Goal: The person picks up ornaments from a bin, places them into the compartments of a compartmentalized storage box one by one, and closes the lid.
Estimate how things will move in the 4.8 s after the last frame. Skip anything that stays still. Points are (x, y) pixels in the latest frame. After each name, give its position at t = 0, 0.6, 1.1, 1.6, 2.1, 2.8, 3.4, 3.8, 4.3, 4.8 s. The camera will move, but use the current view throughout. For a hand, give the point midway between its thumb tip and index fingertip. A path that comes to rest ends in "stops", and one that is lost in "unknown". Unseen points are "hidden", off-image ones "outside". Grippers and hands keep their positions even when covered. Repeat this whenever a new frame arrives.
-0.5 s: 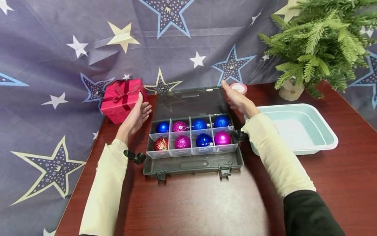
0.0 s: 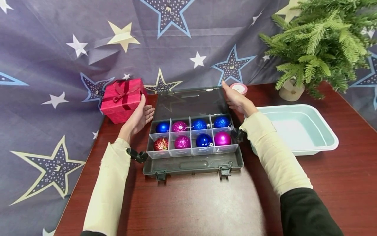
translucent gray storage box lid: (191, 102) (191, 103) (191, 102) (189, 98) (189, 93) (187, 91) (187, 95) (187, 103) (188, 117) (189, 126)
right hand: (220, 87) (218, 90) (216, 89) (217, 84) (221, 78) (226, 81) (228, 91) (232, 99) (235, 114) (234, 122)

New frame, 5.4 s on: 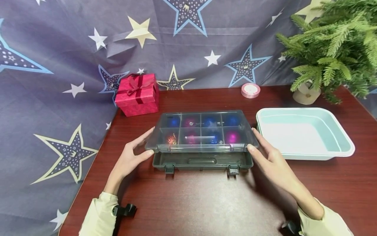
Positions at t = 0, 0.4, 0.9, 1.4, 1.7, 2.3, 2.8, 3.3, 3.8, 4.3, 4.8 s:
translucent gray storage box lid: (201, 130) (202, 136) (202, 137) (202, 138) (202, 138) (202, 138) (202, 138) (202, 138) (202, 138) (202, 138) hidden
left hand: (150, 139) (152, 147) (155, 152) (156, 154) unknown
right hand: (245, 137) (244, 144) (243, 148) (243, 149) (243, 151) (243, 152) (241, 155) stops

